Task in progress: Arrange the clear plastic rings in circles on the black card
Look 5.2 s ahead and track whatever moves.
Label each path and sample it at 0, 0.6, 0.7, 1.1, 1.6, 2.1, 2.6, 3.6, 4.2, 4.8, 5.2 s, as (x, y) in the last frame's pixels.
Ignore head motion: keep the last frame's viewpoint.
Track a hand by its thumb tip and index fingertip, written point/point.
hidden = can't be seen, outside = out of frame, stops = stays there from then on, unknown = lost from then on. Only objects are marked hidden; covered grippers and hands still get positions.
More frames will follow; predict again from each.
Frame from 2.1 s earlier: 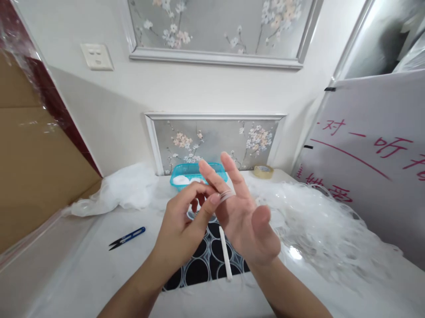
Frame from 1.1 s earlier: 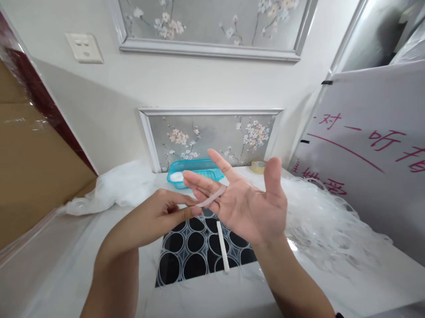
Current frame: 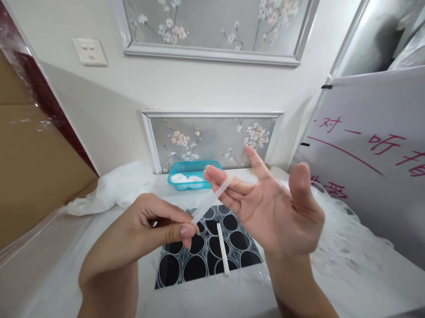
stack of clear plastic rings: (211, 200) (212, 211) (213, 211) (217, 208) (210, 206) (207, 200) (204, 197) (206, 197) (206, 195) (206, 194) (211, 194)
left hand: (195, 230)/(194, 248) (206, 235)/(204, 256) (206, 237)/(208, 255) (208, 223)/(212, 240) (186, 193)/(202, 182) (203, 209)/(205, 185) (204, 207)/(205, 185) (203, 201)/(204, 190) (205, 201)/(207, 207) (203, 201)/(208, 205) (199, 200)/(203, 206)
right hand: (306, 161)/(244, 146) (232, 186)/(253, 152) (234, 186)/(254, 153) (236, 187)/(262, 148) (223, 242)/(235, 157) (218, 224)/(227, 157) (203, 222)/(203, 195) (206, 189)/(203, 194) (206, 190)/(203, 196) (206, 188)/(202, 194) (215, 182)/(211, 183)

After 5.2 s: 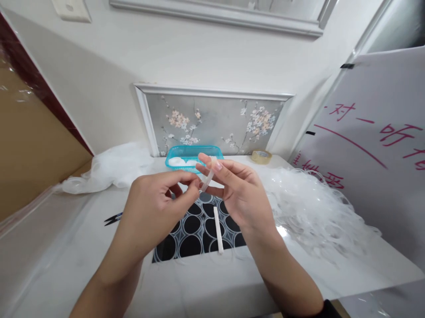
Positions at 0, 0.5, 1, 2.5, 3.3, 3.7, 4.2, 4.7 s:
stack of clear plastic rings: (208, 177) (209, 173) (205, 173) (191, 162) (193, 166) stops
white stick tool: (218, 230) (218, 230) (218, 230) (218, 230) (226, 240) (249, 243) (237, 208) (183, 196)
clear plastic sheet with ring cutouts: (199, 226) (199, 226) (199, 226) (199, 226) (197, 222) (200, 220) (202, 228) (197, 236)
left hand: (195, 183)/(199, 190) (198, 173)/(202, 182) (183, 164)/(193, 168) (126, 153)/(140, 162) (186, 210)/(190, 186) (184, 231)/(184, 222) (172, 266)/(167, 259) (174, 238)/(174, 221)
right hand: (214, 163)/(209, 165) (223, 157)/(213, 159) (245, 144)/(206, 152) (189, 158)/(191, 158) (228, 231)/(223, 236) (248, 241)/(236, 228) (232, 193)/(232, 211) (177, 192)/(175, 202)

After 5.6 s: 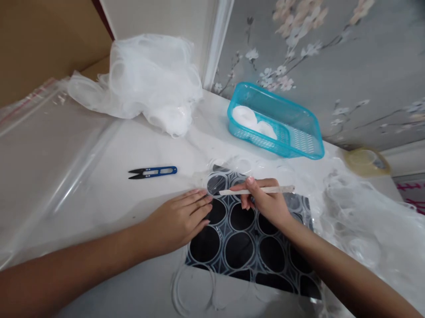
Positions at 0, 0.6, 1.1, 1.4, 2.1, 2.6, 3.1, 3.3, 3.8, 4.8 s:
white stick tool: (257, 191) (252, 196) (249, 192) (244, 232) (303, 233) (286, 225) (258, 227) (296, 226) hidden (371, 249)
left hand: (210, 220)/(214, 207) (210, 220)/(215, 207) (210, 220)/(215, 207) (210, 221)/(215, 205) (212, 216)/(215, 205) (212, 213)/(215, 204) (209, 213)/(213, 209) (209, 213)/(212, 211) (223, 208)/(214, 205) (243, 223)/(241, 209)
right hand: (243, 178)/(228, 190) (223, 197)/(219, 192) (223, 196)/(218, 194) (221, 207)/(216, 211) (243, 197)/(240, 197) (224, 200)/(220, 199) (222, 194)/(218, 195) (230, 185)/(228, 188) (304, 153)/(292, 157) (252, 194)/(243, 194)

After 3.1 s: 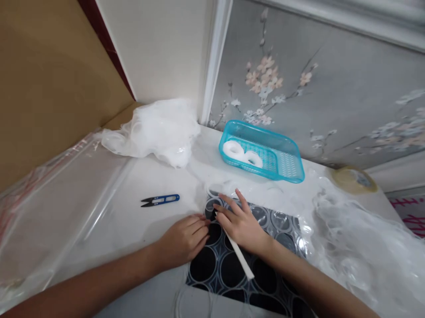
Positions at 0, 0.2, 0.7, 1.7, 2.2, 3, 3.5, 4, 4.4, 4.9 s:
white stick tool: (235, 246) (240, 237) (300, 196) (271, 219) (253, 254) (296, 227) (281, 248) (375, 241) (325, 235) (324, 233)
left hand: (209, 235)/(213, 232) (209, 236)/(212, 234) (220, 231)/(213, 228) (238, 245)/(237, 231) (236, 245)/(237, 230) (262, 267)/(261, 237) (261, 252)/(259, 230) (260, 254)/(257, 233) (281, 261)/(279, 231) (284, 251)/(279, 228)
right hand: (220, 218)/(217, 218) (226, 210)/(224, 213) (277, 186)/(269, 188) (245, 217)/(238, 217) (240, 228)/(231, 221) (269, 220)/(261, 216) (263, 229)/(254, 221) (331, 214)/(318, 204) (296, 221)/(285, 216) (294, 223)/(283, 217)

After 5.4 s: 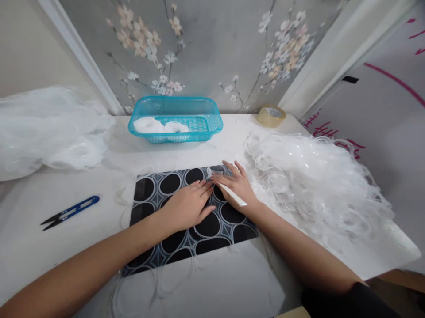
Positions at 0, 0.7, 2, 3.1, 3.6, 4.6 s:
white stick tool: (230, 193) (265, 165) (251, 166) (326, 162) (241, 171) (253, 165)
left hand: (214, 207)/(213, 188) (214, 197)/(210, 186) (230, 199)/(228, 177) (220, 175)/(227, 171) (202, 126)/(200, 127) (310, 151)/(315, 143)
right hand: (218, 182)/(208, 179) (241, 162)/(235, 162) (235, 166)/(228, 168) (307, 141)/(299, 133) (228, 175)/(220, 176) (241, 164)/(232, 164)

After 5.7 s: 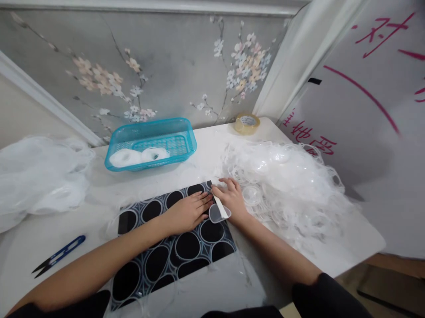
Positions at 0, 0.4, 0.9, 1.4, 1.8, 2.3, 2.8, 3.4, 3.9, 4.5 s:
white stick tool: (218, 203) (347, 133) (323, 150) (299, 168) (219, 183) (215, 189) (210, 199) (195, 209) (184, 226) (169, 220)
translucent plastic cutout piece: (219, 213) (341, 148) (321, 140) hidden hidden hidden hidden hidden hidden hidden
left hand: (208, 217)/(215, 204) (205, 220)/(212, 206) (199, 220)/(204, 207) (203, 183)/(211, 170) (190, 232)/(193, 213) (189, 237)/(193, 216) (191, 243)/(194, 215) (173, 262)/(177, 225) (175, 268)/(177, 227) (153, 281)/(154, 241)
right hand: (212, 194)/(210, 192) (293, 136)/(295, 141) (315, 145)/(324, 139) (272, 157)/(271, 158) (199, 192)/(196, 195) (193, 198)/(193, 199) (207, 187)/(199, 187) (172, 215)/(171, 214) (180, 207)/(172, 206) (146, 229)/(145, 231)

